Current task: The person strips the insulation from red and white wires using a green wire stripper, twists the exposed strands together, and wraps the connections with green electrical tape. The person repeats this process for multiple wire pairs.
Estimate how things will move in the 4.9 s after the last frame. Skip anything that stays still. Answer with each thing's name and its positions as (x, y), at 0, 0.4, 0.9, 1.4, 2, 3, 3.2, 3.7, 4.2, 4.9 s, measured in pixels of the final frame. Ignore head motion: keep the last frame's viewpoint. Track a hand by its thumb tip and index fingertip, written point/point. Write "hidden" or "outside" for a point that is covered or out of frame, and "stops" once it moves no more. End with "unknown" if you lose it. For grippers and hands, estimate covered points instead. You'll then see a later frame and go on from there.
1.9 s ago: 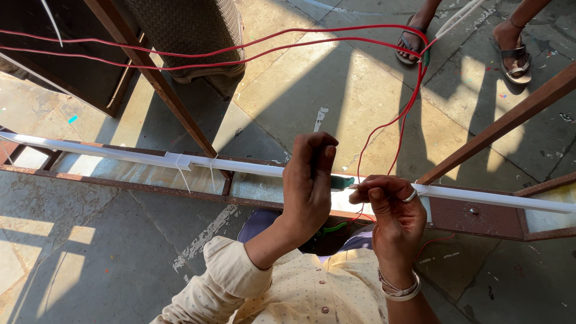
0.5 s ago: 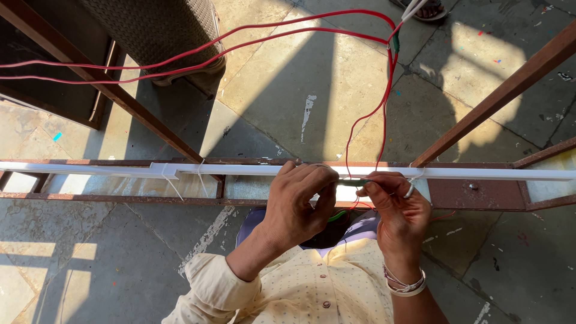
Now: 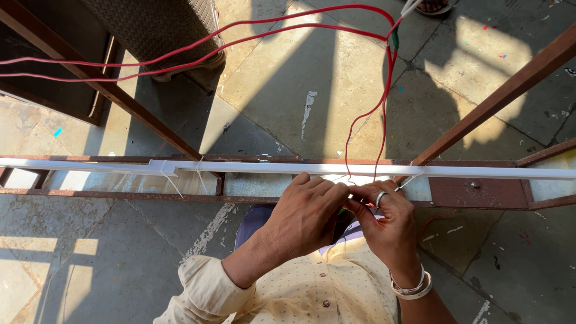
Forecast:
green electrical tape roll: (322, 221) (320, 253) (225, 178) hidden hidden hidden hidden hidden hidden hidden
piece of green tape: hidden hidden (486, 93) (565, 34) (527, 28) (459, 21) (449, 9) hidden hidden hidden
red wire: (356, 120) (356, 120) (356, 120) (356, 120) (365, 125) (363, 125) (363, 124) (364, 128) (362, 127) (355, 134)
red wire: (384, 131) (384, 131) (384, 131) (439, 68) (432, 102) (421, 108) (426, 112) (419, 174) (430, 119) (391, 132)
white twin wire: (410, 7) (410, 7) (410, 7) (410, 7) outside outside outside outside outside outside
left hand: (349, 214)/(340, 204) (346, 272)/(319, 251) (237, 202)/(235, 176) (375, 72)/(424, 32) (406, 42)/(418, 27) (412, 64)/(425, 41) (414, 66)/(417, 49) (419, 69)/(419, 55) (423, 68)/(432, 42) (426, 67)/(442, 45)
right hand: (345, 204)/(348, 190) (354, 263)/(354, 260) (392, 144)/(481, 105) (454, 87)/(555, 47) (486, 72)/(539, 29) (439, 48)/(474, 12) (439, 51)/(482, 1) (454, 58)/(457, 53) (451, 44)/(445, 37) (457, 39)/(440, 52)

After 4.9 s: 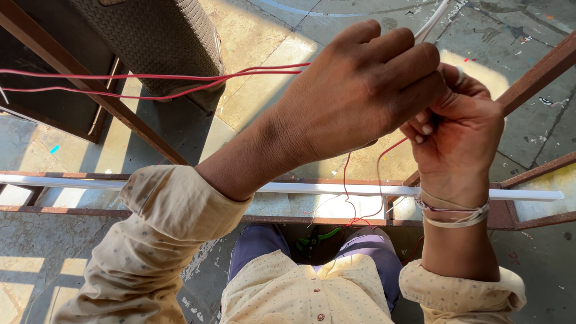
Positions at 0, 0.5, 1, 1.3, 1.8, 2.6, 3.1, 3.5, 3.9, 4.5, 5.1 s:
red wire: (349, 156) (348, 151) (350, 151) (346, 152) (343, 163) (344, 153) (347, 154) (349, 152) (350, 146) (375, 137) (340, 200)
red wire: (383, 155) (420, 149) (387, 145) (396, 147) (376, 165) (386, 149) (373, 148) (373, 137) (371, 136) (377, 144) (372, 163)
white twin wire: (434, 19) (430, 18) (432, 18) (428, 19) (437, 22) (429, 19) (433, 22) (430, 24) (412, 40) hidden hidden
left hand: (411, 98)/(424, 80) (407, 95)/(419, 75) (407, 98)/(420, 78) (414, 98)/(422, 76) (406, 113)/(421, 90) (406, 100)/(420, 82) (407, 100)/(419, 82) (408, 94)/(435, 68) (289, 176)/(294, 159) (207, 277)/(209, 265) (194, 265)/(198, 251)
right hand: (438, 75)/(424, 85) (422, 76)/(439, 74) (435, 84)/(427, 77) (405, 92)/(430, 84) (427, 85)/(420, 97) (436, 93)/(427, 86) (434, 85)/(431, 77) (433, 81)/(432, 75) (421, 67)/(412, 78) (351, 181)/(343, 184) (316, 246)/(323, 225)

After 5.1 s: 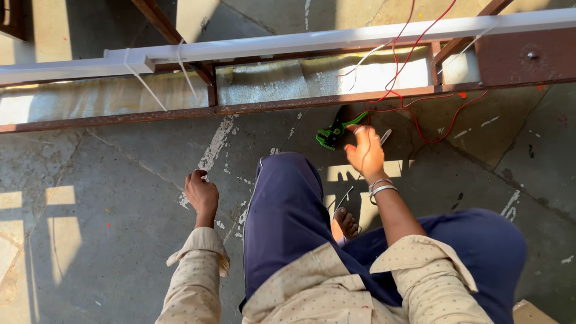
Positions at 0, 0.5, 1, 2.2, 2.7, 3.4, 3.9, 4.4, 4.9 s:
green and black wire stripper: (337, 131) (337, 131) (337, 131) (337, 131) (337, 131) (337, 131) (378, 119) (355, 135) (478, 119)
left hand: (201, 176)/(202, 161) (184, 148)/(165, 150) (185, 153)/(165, 158) unknown
right hand: (341, 135)/(348, 109) (320, 145)/(333, 116) (358, 149)/(373, 126) (410, 181)/(412, 191) (297, 150)/(306, 150) (346, 163)/(350, 158) (360, 133)/(367, 116) (355, 140)/(346, 127) (455, 142)/(421, 118)

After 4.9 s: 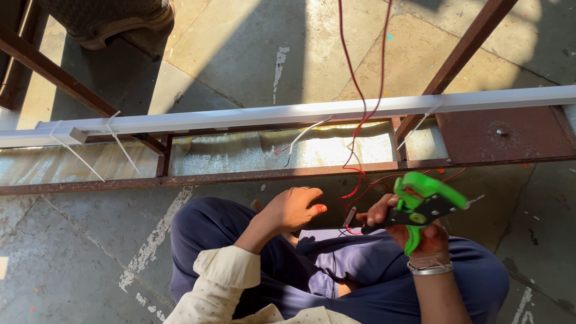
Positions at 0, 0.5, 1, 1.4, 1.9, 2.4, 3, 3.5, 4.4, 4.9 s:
green and black wire stripper: (418, 212) (409, 187) (385, 177) (381, 169) (355, 156) (369, 170) (338, 179) (333, 177) (336, 167) (354, 157)
red wire: (347, 59) (347, 59) (310, 76) (327, 62) (326, 21) (328, 0) (330, 39) (339, 54) (332, 50) (321, 27)
red wire: (383, 59) (383, 59) (328, 75) (340, 58) (346, 29) stops
short white lead wire: (306, 130) (306, 130) (306, 130) (301, 135) (303, 129) (301, 131) (302, 133) (298, 129) (292, 130) (325, 93)
left hand: (323, 206)/(320, 195) (371, 128)/(350, 108) (319, 155)/(324, 151) (325, 153)/(325, 145) (319, 149)/(319, 141) (311, 146)/(323, 142) (310, 148)/(312, 143) (316, 161)/(319, 156) (309, 156)/(310, 140) (329, 83)/(330, 80)
right hand: (427, 229)/(388, 197) (391, 209)/(381, 162) (384, 221)/(363, 182) (368, 205)/(366, 170) (348, 182)/(343, 158) (360, 195)/(348, 167) (342, 206)/(327, 190) (344, 208)/(328, 192) (330, 196)/(323, 169) (339, 188)/(332, 165)

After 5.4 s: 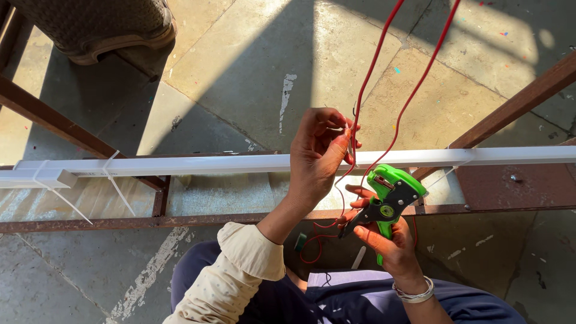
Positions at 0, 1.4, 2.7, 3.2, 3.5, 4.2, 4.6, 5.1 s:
green and black wire stripper: (387, 210) (419, 191) (420, 218) (411, 207) (412, 199) (411, 195) (422, 201) (422, 208)
red wire: (367, 79) (403, 37) (391, 54) (444, 89) (449, 85) (452, 72) (457, 79) (476, 64)
short white lead wire: (351, 148) (357, 152) (344, 161) (339, 169) (340, 169) (339, 169) (352, 169) (350, 170)
left hand: (346, 137)/(344, 122) (360, 135)/(366, 121) (335, 132)/(338, 115) (325, 160)/(348, 139) (325, 161)/(353, 142) (338, 148)/(344, 141) (350, 155)/(351, 148) (345, 161)/(349, 153)
right hand: (360, 231)/(356, 207) (391, 219)/(386, 173) (416, 268)/(377, 220) (389, 246)/(366, 204) (388, 237)/(367, 195) (388, 231)/(369, 198) (386, 233)/(378, 219) (384, 237)/(381, 223)

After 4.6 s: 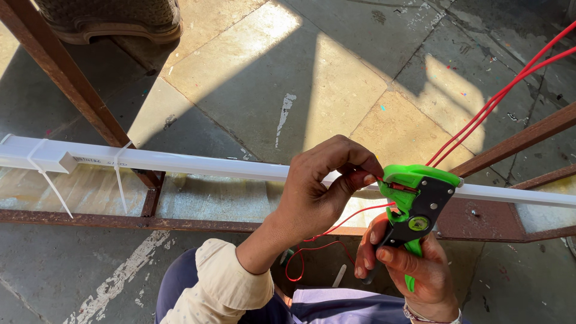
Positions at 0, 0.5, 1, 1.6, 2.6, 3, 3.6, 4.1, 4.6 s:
green and black wire stripper: (418, 223) (417, 230) (419, 223) (449, 244) (405, 262) (408, 254) (417, 253) (453, 250) (453, 256)
red wire: (470, 124) (488, 115) (483, 123) (387, 115) (419, 123) (416, 123) (418, 124) (399, 126) (402, 122)
red wire: (481, 121) (481, 121) (481, 121) (481, 121) (478, 132) (466, 129) (469, 131) (468, 135) (465, 132)
short white lead wire: (369, 188) (368, 188) (366, 188) (352, 191) hidden hidden hidden (383, 207) (389, 206)
left hand: (367, 175)/(372, 169) (362, 180)/(372, 173) (362, 176)/(370, 171) (340, 185)/(343, 159) (388, 212)/(397, 198) (375, 209)/(391, 196) (377, 215)/(388, 203) (373, 215)/(386, 198) (382, 204)/(383, 193)
right hand: (385, 250)/(376, 237) (383, 253)/(378, 241) (383, 249)/(379, 238) (402, 265)/(398, 230) (381, 281)/(372, 245) (388, 276)/(370, 251) (389, 269)/(381, 265) (431, 281)/(407, 237) (414, 273)/(406, 242)

